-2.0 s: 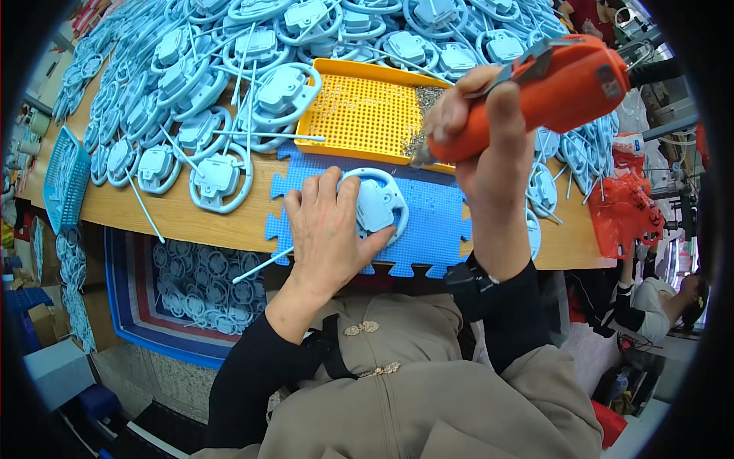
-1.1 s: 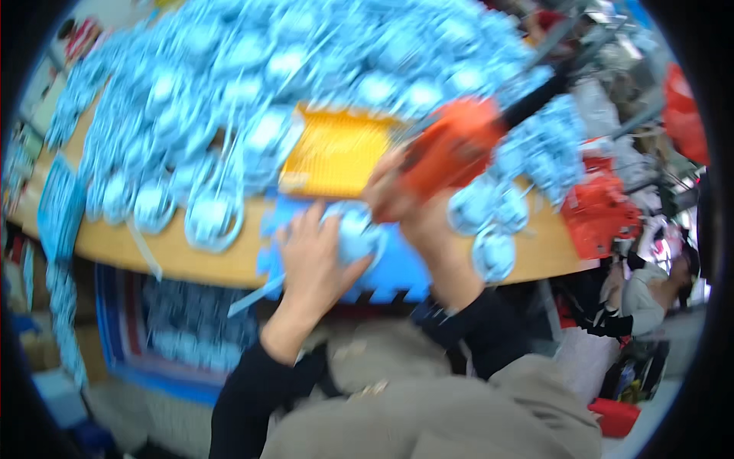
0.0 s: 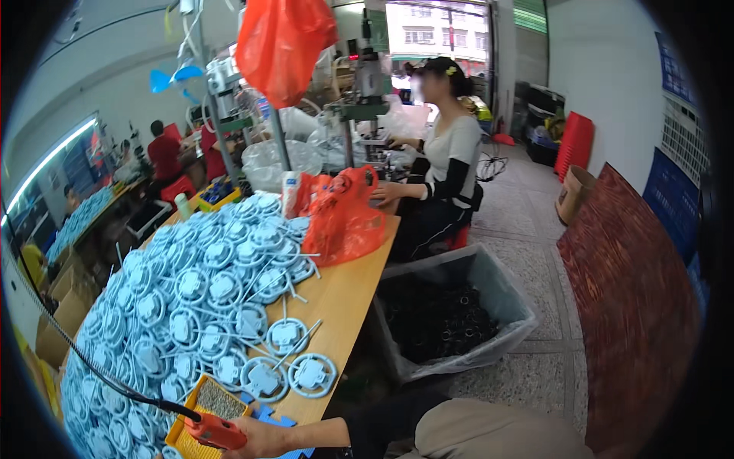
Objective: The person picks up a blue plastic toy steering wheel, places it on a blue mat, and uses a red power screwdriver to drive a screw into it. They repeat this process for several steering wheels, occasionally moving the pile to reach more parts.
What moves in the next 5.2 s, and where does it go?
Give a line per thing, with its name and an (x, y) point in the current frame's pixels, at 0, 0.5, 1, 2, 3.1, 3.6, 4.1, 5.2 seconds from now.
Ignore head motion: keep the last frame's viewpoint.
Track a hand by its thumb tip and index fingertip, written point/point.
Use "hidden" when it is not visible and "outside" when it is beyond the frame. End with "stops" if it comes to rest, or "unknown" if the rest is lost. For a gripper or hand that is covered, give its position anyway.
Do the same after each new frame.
red power screwdriver: (216, 431) (224, 431) (219, 432) (161, 365) (165, 403) (172, 401) (182, 426) (193, 445)
left hand: outside/(161, 456) outside/(141, 442) outside outside (225, 445)/(218, 447) (237, 448)/(209, 439) outside outside
right hand: (222, 458)/(217, 448) outside/(239, 452) outside/(206, 439) (153, 383)/(159, 378) (165, 404)/(162, 411) (167, 408)/(168, 409) (187, 455)/(188, 445) outside

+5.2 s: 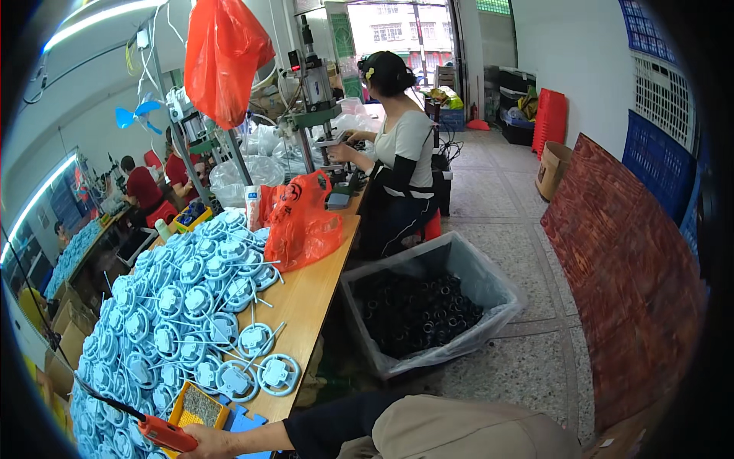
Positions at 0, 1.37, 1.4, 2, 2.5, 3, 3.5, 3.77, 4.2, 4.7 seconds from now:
red power screwdriver: (167, 435) (181, 434) (181, 434) (188, 407) (143, 387) (144, 387) (135, 386) (151, 427) (158, 431) (162, 427)
left hand: outside (258, 451)/(251, 447) (258, 450)/(251, 446) outside outside outside outside outside stops
right hand: outside outside/(199, 453) outside/(198, 452) (198, 440)/(188, 426) (140, 405)/(143, 400) (141, 404)/(146, 400) (131, 399)/(134, 393) (153, 439)/(158, 438) (169, 458)/(171, 449) (174, 458)/(175, 449)

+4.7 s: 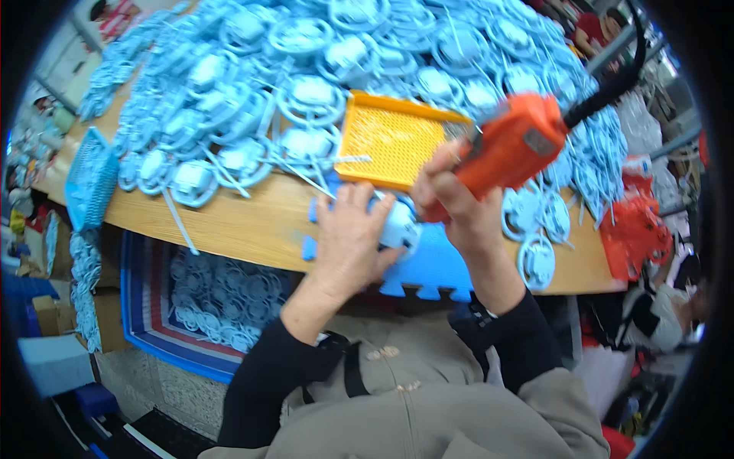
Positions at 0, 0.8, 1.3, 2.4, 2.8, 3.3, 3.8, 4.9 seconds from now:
red power screwdriver: (499, 151) (501, 69) (495, 72) (504, 162) (486, 144) (533, 126) (508, 80) (500, 74)
blue toy steering wheel: (311, 99) (311, 99) (310, 102) (394, 246) (392, 242) (250, 289) hidden hidden
blue toy steering wheel: (298, 37) (298, 37) (298, 37) (298, 37) (298, 37) (298, 37) (301, 34) (378, 229)
left hand: (395, 249)/(390, 202) (312, 129)/(302, 77) (312, 116)/(297, 81) (387, 270)/(398, 220) (385, 268)/(396, 216) (267, 313)/(242, 256) (291, 59)/(299, 33) (337, 264)/(330, 213)
right hand: (432, 177)/(436, 163) (461, 64)/(468, 65) (457, 66)/(465, 70) (447, 189)/(433, 165) (419, 176)/(419, 165) (510, 139)/(488, 123) (462, 72)/(477, 71) (462, 64)/(467, 66)

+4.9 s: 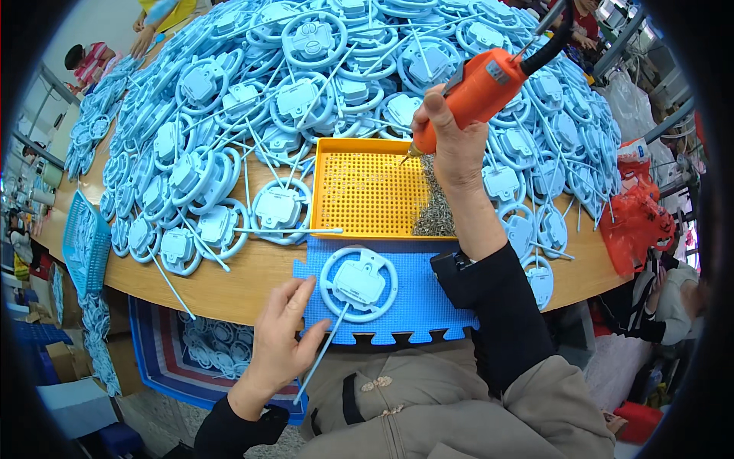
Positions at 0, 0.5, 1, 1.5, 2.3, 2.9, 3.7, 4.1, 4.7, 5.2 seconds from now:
red power screwdriver: (474, 98) (475, 195) (443, 200) (477, 222) (474, 99) (460, 103) (415, 198) (390, 195) (490, 162) (475, 102)
blue toy steering wheel: (359, 283) (359, 278) (361, 279) (319, 317) hidden hidden hidden hidden hidden hidden
blue toy steering wheel: (189, 174) (189, 174) (189, 174) (189, 174) (187, 160) (348, 297) (366, 277) (365, 278) hidden hidden
blue toy steering wheel: (218, 181) (218, 181) (218, 181) (218, 181) (218, 181) (218, 181) (218, 181) (218, 181) (218, 181) (234, 188)
left hand: (323, 321)/(308, 276) (376, 293)/(346, 253) (378, 292)/(349, 254) (332, 327)/(301, 291) (185, 184)/(173, 157) (330, 323)/(354, 306) (373, 292)/(347, 259) (374, 290)/(346, 258) (230, 312)/(189, 286) (243, 207)/(227, 163)
right hand: (428, 95)/(436, 92) (398, 229)/(392, 202) (356, 244)/(370, 224) (445, 238)/(416, 211) (426, 95)/(435, 96) (417, 100)/(425, 100) (335, 238)/(345, 215) (316, 242)/(335, 227) (454, 162)/(443, 148) (426, 100)/(445, 93)

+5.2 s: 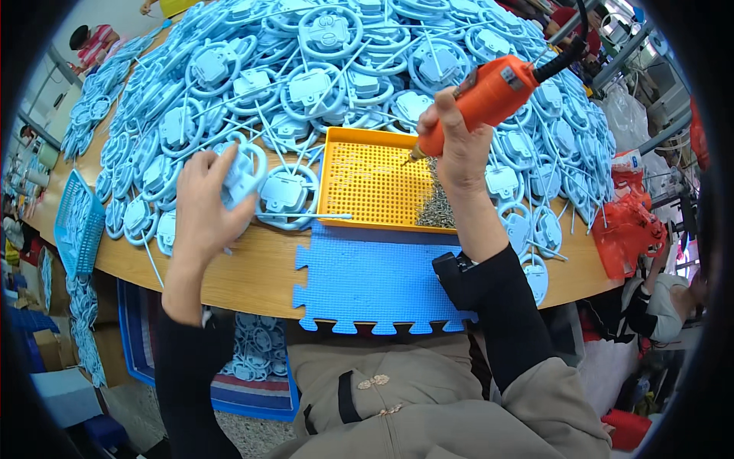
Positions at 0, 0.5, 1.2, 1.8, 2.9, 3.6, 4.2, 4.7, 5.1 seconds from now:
red power screwdriver: (482, 101) (462, 96) (514, 230) (500, 227) (480, 112) (460, 103) (528, 149) (466, 194) (434, 186)
blue toy steering wheel: (237, 176) (348, 292) (380, 281) (380, 282) hidden hidden hidden hidden hidden
blue toy steering wheel: (220, 216) (220, 216) (220, 216) (220, 216) (217, 213) (357, 282) stops
left hand: (246, 195)/(232, 149) (380, 329)/(360, 272) (398, 295)/(368, 260) (400, 294)/(371, 260) (227, 213)/(200, 197) (351, 299)/(361, 257) (377, 247)/(366, 227) (370, 298)/(349, 256) (371, 294)/(352, 254)
right hand: (437, 96)/(453, 92) (417, 97)/(425, 97) (467, 258)/(446, 222) (426, 262)/(429, 236) (434, 107)/(455, 99) (414, 101)/(425, 99) (503, 148)/(469, 133) (402, 226)/(390, 202) (351, 229)/(365, 220)

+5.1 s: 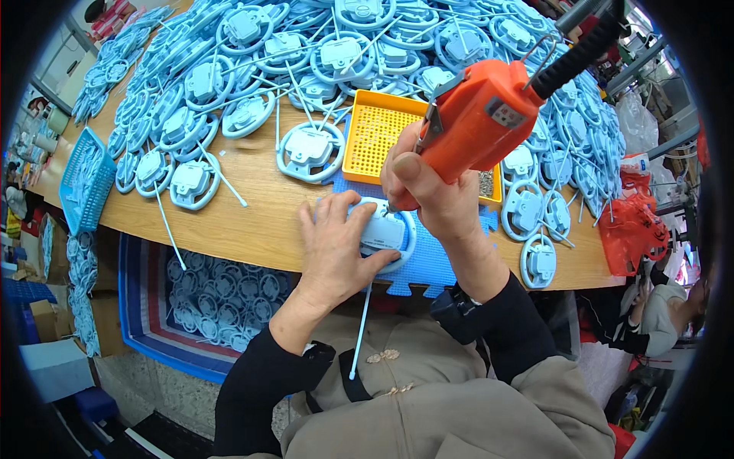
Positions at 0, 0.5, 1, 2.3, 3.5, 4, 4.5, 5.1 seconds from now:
red power screwdriver: (470, 129) (545, 167) (514, 77) (537, 146) (533, 80) (500, 69) (543, 73) (540, 198)
blue toy steering wheel: (382, 235) (296, 278) hidden hidden hidden hidden hidden hidden
blue toy steering wheel: (248, 114) (248, 114) (248, 104) (382, 231) hidden hidden hidden hidden
blue toy steering wheel: (311, 150) (311, 150) (311, 150) (311, 150) (311, 150) (311, 187) (403, 235) (401, 232)
blue toy steering wheel: (283, 49) (283, 49) (283, 49) (283, 49) (283, 49) (303, 69) (304, 158) (297, 196)
left hand: (389, 253)/(375, 209) (326, 289)/(298, 248) (252, 127)/(249, 107) (391, 247)/(375, 205) (297, 214)/(296, 155) (307, 208)/(302, 169) (415, 267)/(398, 214) (413, 258)/(392, 212)
right hand: (394, 157)/(402, 159) (525, 186)/(488, 158) (477, 65)/(490, 63) (502, 157)/(467, 136) (499, 70)/(509, 71) (463, 61)/(469, 67) (509, 60)/(504, 60) (497, 227)/(469, 192)

